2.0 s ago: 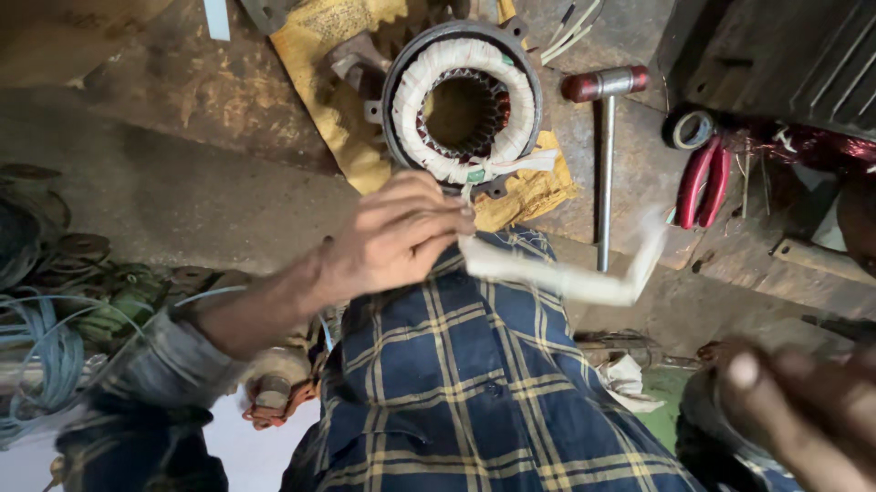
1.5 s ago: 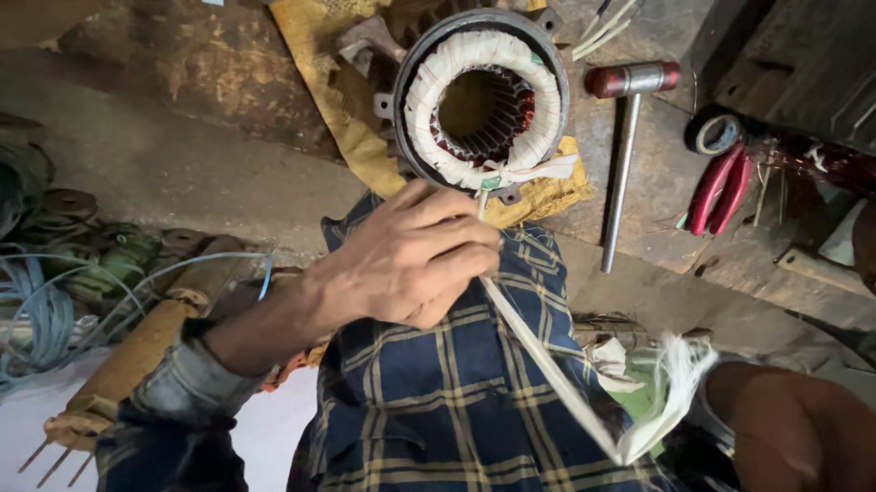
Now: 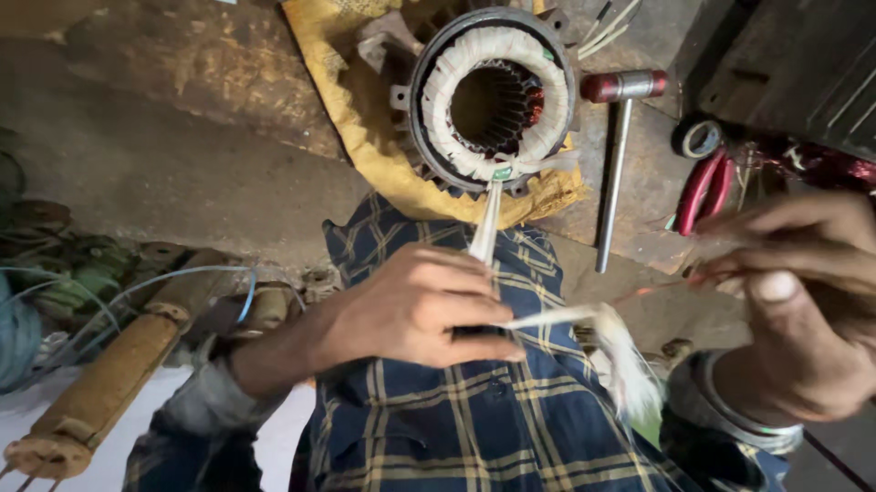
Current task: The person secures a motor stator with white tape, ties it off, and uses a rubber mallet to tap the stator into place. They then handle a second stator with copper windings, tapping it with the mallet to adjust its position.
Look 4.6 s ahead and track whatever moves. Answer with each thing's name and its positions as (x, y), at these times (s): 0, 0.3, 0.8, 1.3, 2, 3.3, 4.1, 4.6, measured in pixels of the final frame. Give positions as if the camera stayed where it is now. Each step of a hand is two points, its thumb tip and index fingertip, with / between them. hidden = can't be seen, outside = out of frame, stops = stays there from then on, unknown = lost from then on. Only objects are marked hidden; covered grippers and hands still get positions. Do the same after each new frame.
white cloth tape strip: (554, 317) (528, 272) (585, 324) (563, 331) (458, 258) (562, 136) (557, 145) (559, 119)
copper wire needle: (650, 290) (637, 282) (623, 239) (609, 194) (496, 184) hidden (497, 131) hidden
left hand: (508, 353)/(506, 318) (525, 354)/(533, 301) (520, 356)/(556, 333) (489, 334)/(514, 338) (443, 271)/(446, 260) (529, 225)/(544, 135) (487, 199)/(494, 194) (486, 201)/(489, 195)
right hand: (773, 285)/(751, 267) (697, 230)/(683, 202) (677, 201)/(679, 174) (578, 162)/(587, 136) (526, 129)/(519, 133) (540, 201)/(540, 184) (532, 226)/(539, 209) (530, 178)/(543, 175)

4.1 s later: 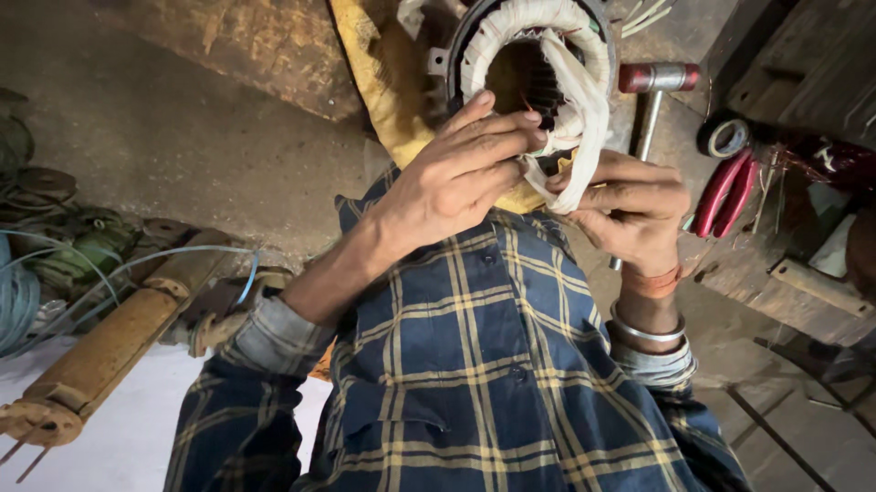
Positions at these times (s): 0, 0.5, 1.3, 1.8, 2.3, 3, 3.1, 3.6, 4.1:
white cloth tape strip: (589, 123) (595, 95) (572, 61) (564, 90) (506, 92) (521, 93) (522, 93) (522, 98) (587, 178)
copper wire needle: (528, 107) hidden hidden hidden (578, 208) (548, 209) (551, 215) hidden hidden
left hand: (513, 176)/(521, 171) (513, 176)/(517, 170) (520, 183)/(520, 154) (508, 178)/(507, 152) (513, 169)/(514, 140) (537, 166)/(524, 133) (535, 167)/(522, 137) (527, 167)/(517, 142) (553, 153)/(555, 118)
right hand: (557, 206)/(565, 188) (560, 154)/(574, 151) (536, 122)/(545, 107) (637, 128)/(630, 144) (612, 293)/(609, 289) (632, 208)/(610, 236) (631, 216)/(614, 249) (533, 207)/(541, 226) (617, 249)/(600, 289)

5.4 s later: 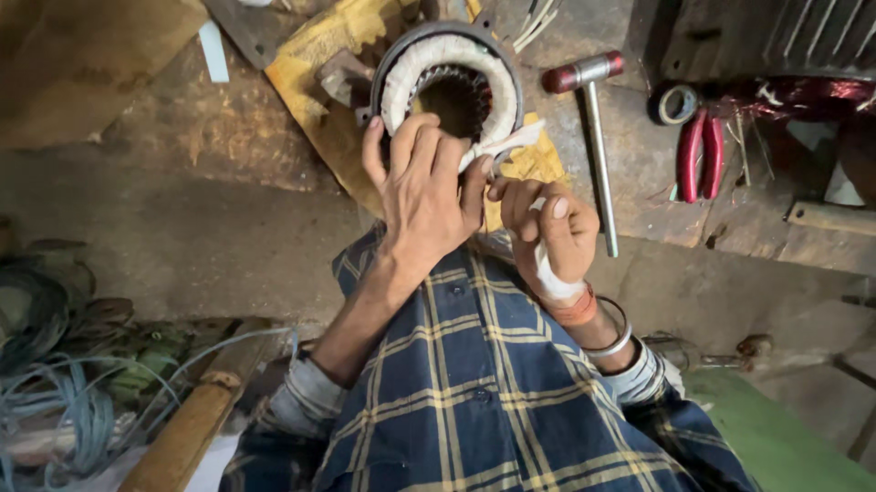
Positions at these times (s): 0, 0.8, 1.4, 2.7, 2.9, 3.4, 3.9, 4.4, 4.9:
white cloth tape strip: (545, 260) (584, 251) (521, 248) (473, 188) (463, 190) (478, 189) (447, 178) (471, 198) (462, 204)
left hand: (485, 159)/(464, 148) (506, 186)/(506, 134) (501, 162)/(492, 159) (435, 194)/(468, 185) (454, 201)/(475, 188) (451, 198)/(447, 195) (417, 167)/(416, 165) (454, 216)/(472, 202) (451, 242)/(458, 228)
right hand: (557, 199)/(532, 232) (575, 187)/(559, 233) (520, 181)/(501, 212) (492, 186)/(488, 161) (496, 204)/(489, 208) (525, 173)/(515, 143) (493, 192)/(498, 186) (518, 196)/(517, 200) (525, 182)/(531, 184)

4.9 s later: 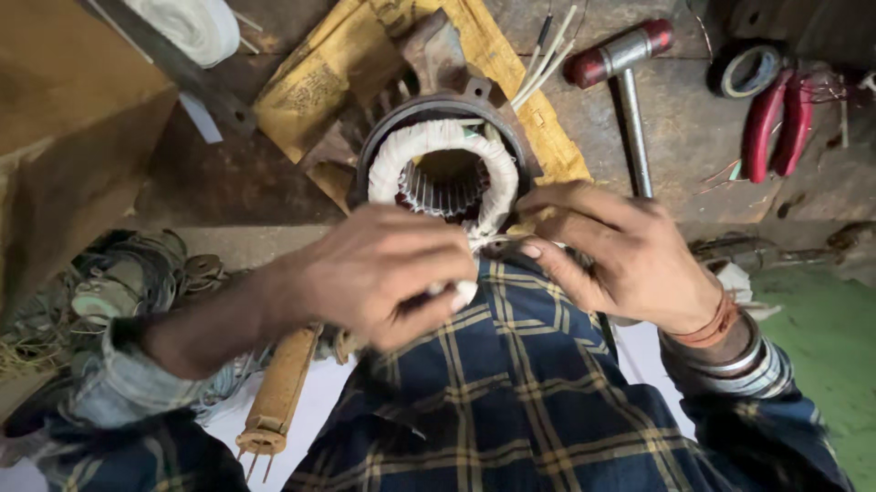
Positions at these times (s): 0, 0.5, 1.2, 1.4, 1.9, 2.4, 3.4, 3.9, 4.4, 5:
white cloth tape strip: (468, 267) (496, 228) (479, 234) (464, 253) (484, 242) (487, 253) (515, 299) (493, 212) (498, 225) (486, 211)
left hand: (461, 302)/(468, 283) (377, 294)/(384, 283) (440, 246)/(446, 234) (473, 286)/(440, 250) (467, 323)/(462, 325) (491, 334)/(454, 322) (481, 309)/(472, 295) (482, 224)/(487, 200) (466, 245)/(531, 220) (462, 206)/(512, 201)
right hand: (531, 252)/(541, 241) (546, 210)/(544, 234) (561, 209)/(535, 228) (558, 229)/(533, 245) (568, 223)/(542, 250) (530, 308)/(530, 309) (548, 258)/(528, 271) (518, 234)/(530, 231) (516, 233)/(531, 225) (499, 226)/(498, 210)

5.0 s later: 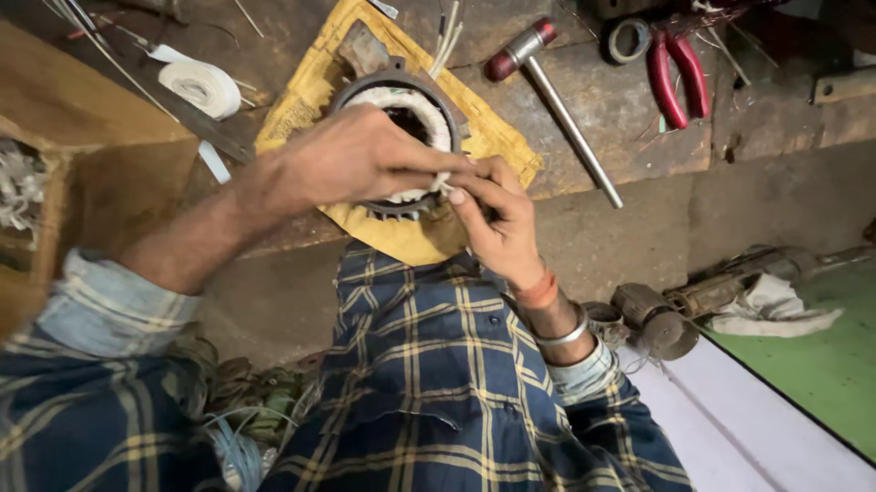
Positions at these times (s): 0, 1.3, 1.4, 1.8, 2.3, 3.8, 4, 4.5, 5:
white cloth tape strip: (442, 184) (440, 204) (422, 212) (404, 247) (390, 235) (424, 222) (442, 222) (450, 195) (462, 194)
left hand: (424, 187)/(460, 169) (409, 197)/(395, 211) (380, 210)/(403, 229) (358, 251)/(356, 235) (331, 254)/(327, 238) (401, 249)/(392, 231) (407, 220)/(443, 189) (427, 206)/(446, 187) (442, 184)/(452, 173)
right hand: (456, 194)/(452, 181) (467, 220)/(447, 222) (454, 230)/(444, 227) (404, 268)/(422, 280) (440, 272)/(432, 302) (451, 267)/(444, 287) (446, 246)/(455, 249) outside/(551, 15) (189, 4)/outside

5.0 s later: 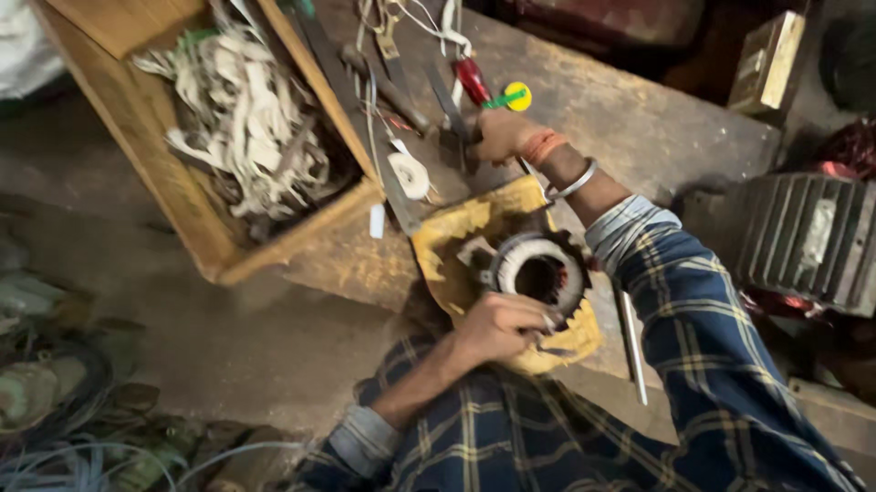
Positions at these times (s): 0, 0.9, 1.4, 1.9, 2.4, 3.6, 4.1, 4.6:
white cloth tape strip: (547, 342) (561, 376) (532, 369) (511, 361) (478, 350) (454, 340) (294, 282) (393, 304)
copper wire needle: hidden hidden hidden hidden hidden hidden (308, 332) (380, 329)
metal snips: (458, 130) (416, 90) (715, 372) (589, 402) (480, 365) (468, 344) (588, 372) (611, 318)
left hand: (533, 327)/(549, 324) (563, 346)/(577, 350) (516, 343)/(528, 337) (502, 334)/(510, 323) (485, 331)/(475, 324) (465, 331)/(436, 337) (286, 293)/(286, 276) (379, 285)/(390, 276)
right hand: (454, 153)/(466, 155) (439, 71)/(450, 62) (654, 410)/(666, 406) (595, 469)/(569, 454) (503, 425)/(475, 386) (474, 356)/(475, 350) (567, 395)/(581, 372) (610, 350)/(631, 331)

